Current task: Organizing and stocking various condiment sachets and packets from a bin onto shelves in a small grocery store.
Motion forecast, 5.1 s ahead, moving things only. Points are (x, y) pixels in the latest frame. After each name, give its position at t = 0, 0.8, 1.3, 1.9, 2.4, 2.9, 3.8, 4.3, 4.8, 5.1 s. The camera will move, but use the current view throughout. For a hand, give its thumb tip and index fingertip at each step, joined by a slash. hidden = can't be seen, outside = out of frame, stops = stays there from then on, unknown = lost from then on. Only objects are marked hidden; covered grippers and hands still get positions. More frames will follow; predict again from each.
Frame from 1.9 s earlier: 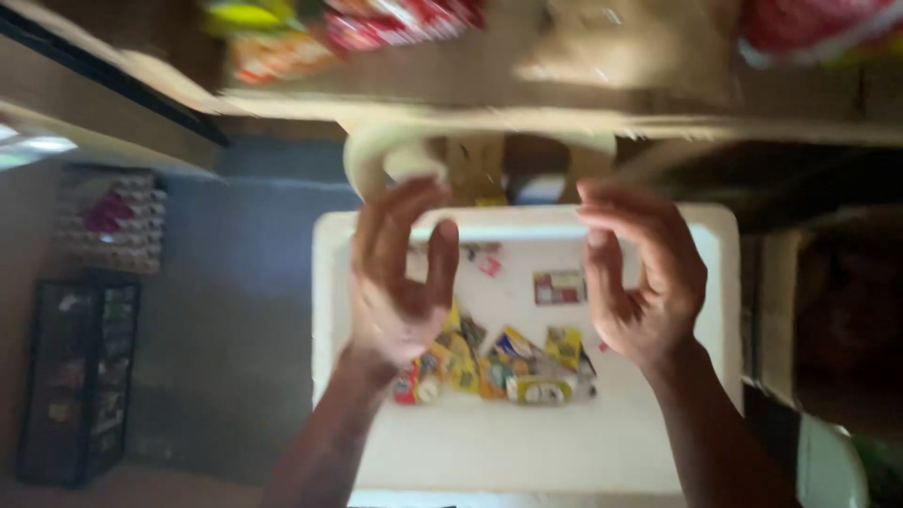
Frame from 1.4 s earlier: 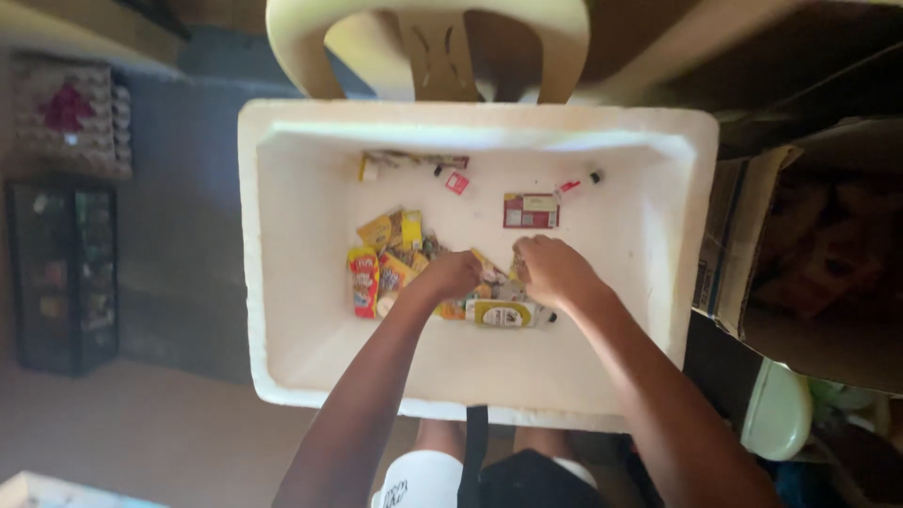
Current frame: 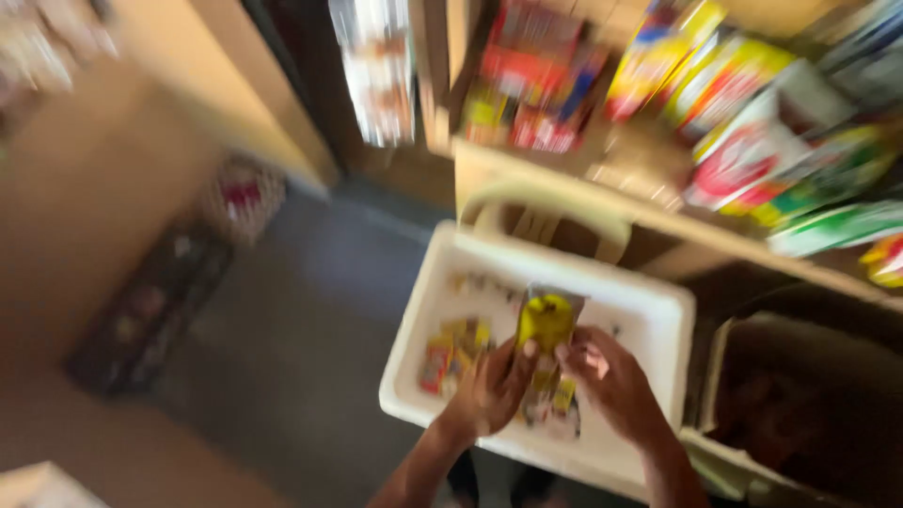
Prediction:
yellow patis fish sauce pouch: (547, 322) hidden hidden hidden hidden hidden (752, 248) (773, 261) stops

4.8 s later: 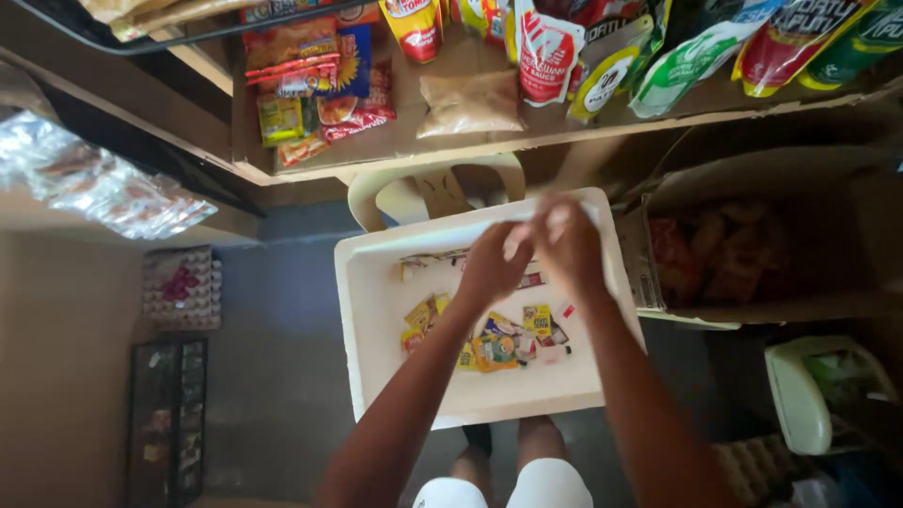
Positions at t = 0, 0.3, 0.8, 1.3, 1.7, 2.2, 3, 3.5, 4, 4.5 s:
yellow oyster sauce sachet with broccoli picture: hidden hidden (444, 342) (444, 342) (439, 339) (433, 336) (405, 323) (330, 435) outside outside
left hand: (528, 241)/(520, 222) (472, 329)/(469, 313) (462, 311)/(464, 292) (448, 315)/(445, 303) (454, 323)/(455, 317) (439, 323)/(439, 316) (406, 301)/(402, 280) (347, 354)/(327, 337) outside (195, 428)/(205, 400)
right hand: (538, 214)/(549, 201) (512, 336)/(512, 322) (488, 302)/(483, 280) (495, 296)/(493, 278) (467, 329)/(466, 316) (447, 344)/(447, 329) (449, 285)/(444, 274) (400, 342)/(396, 316) (281, 490)/(249, 499) (275, 392)/(315, 370)

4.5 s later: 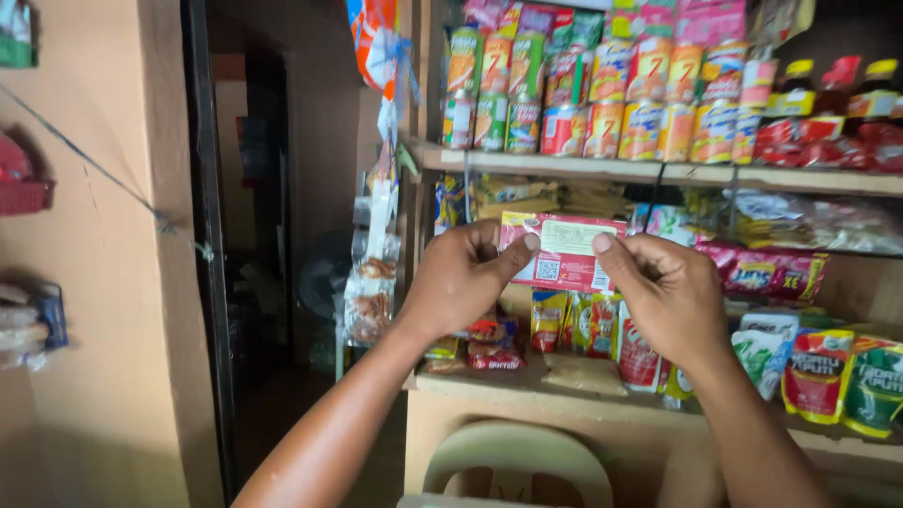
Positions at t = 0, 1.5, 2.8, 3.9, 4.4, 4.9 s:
yellow oyster sauce sachet with broccoli picture: (563, 251) (487, 422) hidden outside (483, 505) (537, 382)
yellow oyster sauce sachet with noodle picture: outside outside hidden outside (503, 490) hidden
left hand: (532, 241)/(494, 273) (488, 454)/(480, 449) outside (455, 506)/(466, 502) (481, 491)/(482, 471) (492, 353)/(500, 337)
right hand: (607, 245)/(611, 276) (496, 444)/(496, 440) outside outside outside/(502, 484) (561, 374)/(564, 339)

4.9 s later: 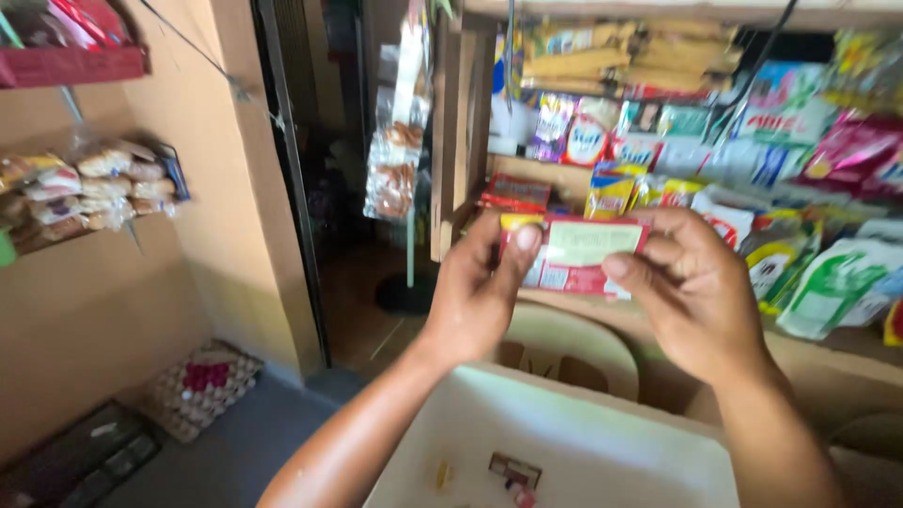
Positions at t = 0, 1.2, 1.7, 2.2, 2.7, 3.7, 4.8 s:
yellow oyster sauce sachet with noodle picture: hidden (642, 107) (530, 165) hidden hidden hidden hidden
yellow oyster sauce sachet with noodle picture: (497, 485) (497, 485) (497, 485) (497, 485) (497, 485) outside (588, 351)
left hand: (535, 232)/(549, 218) (606, 106)/(549, 84) (501, 170)/(498, 151) (499, 229)/(492, 204) (497, 357)/(490, 354) (464, 501)/(464, 494) (548, 343)/(544, 348)
right hand: (615, 263)/(626, 226) (677, 139)/(675, 147) (554, 166)/(554, 157) (515, 228)/(527, 205) (506, 317)/(508, 316) (476, 505)/(476, 488) (615, 371)/(610, 354)

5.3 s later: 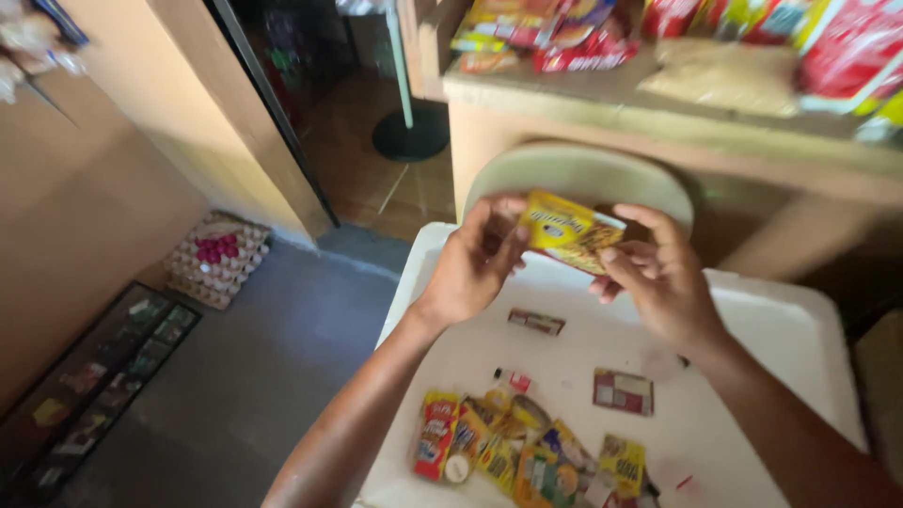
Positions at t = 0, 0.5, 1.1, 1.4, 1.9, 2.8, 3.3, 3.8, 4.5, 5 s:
yellow oyster sauce sachet with noodle picture: (571, 233) (527, 232) (383, 249) (384, 219) (423, 159) (493, 2) (489, 11) (457, 38) stops
Papa banana ketchup pouch: (436, 435) (436, 435) (436, 435) (436, 435) (436, 435) (436, 435) (436, 435) (436, 435) (436, 435) (495, 399)
left hand: (526, 243)/(527, 214) (463, 218)/(458, 191) (350, 272)/(347, 237) (353, 194)/(372, 194) (404, 204)/(391, 147) (494, 25)/(495, 32) (507, 76)/(495, 52) (481, 148)/(482, 102) (486, 361)/(493, 354) (469, 372)/(480, 355)
right hand: (611, 255)/(614, 219) (599, 234)/(596, 249) (552, 262)/(547, 242) (508, 245)/(517, 222) (538, 188)/(540, 162) (524, 17)/outside (509, 62)/(519, 20) (509, 127)/(505, 108) (510, 351)/(509, 346) (504, 348)/(506, 342)

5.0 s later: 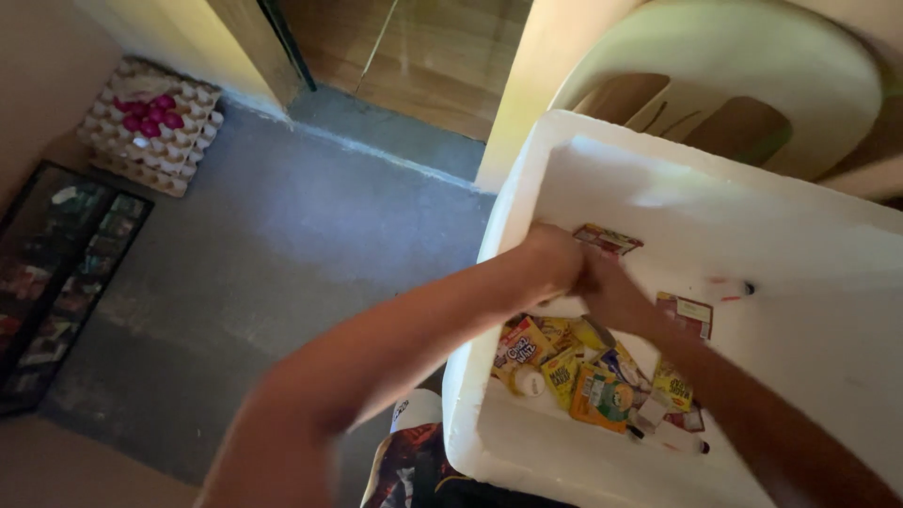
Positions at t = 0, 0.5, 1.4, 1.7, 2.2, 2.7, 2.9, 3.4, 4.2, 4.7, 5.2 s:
Papa banana ketchup pouch: (579, 343) (678, 312) (724, 157) (796, 59) (740, 167) outside outside outside outside outside hidden
left hand: (526, 294)/(539, 274) (489, 278)/(468, 250) (637, 127)/(641, 117) (669, 157)/(681, 120) (662, 191)/(635, 107) (772, 52)/(829, 27) outside outside outside outside outside
right hand: (575, 273)/(576, 264) (694, 291)/(696, 289) (673, 210)/(667, 173) (622, 261)/(680, 182) (639, 231)/(727, 169) (792, 139)/outside (887, 158)/outside outside outside outside outside

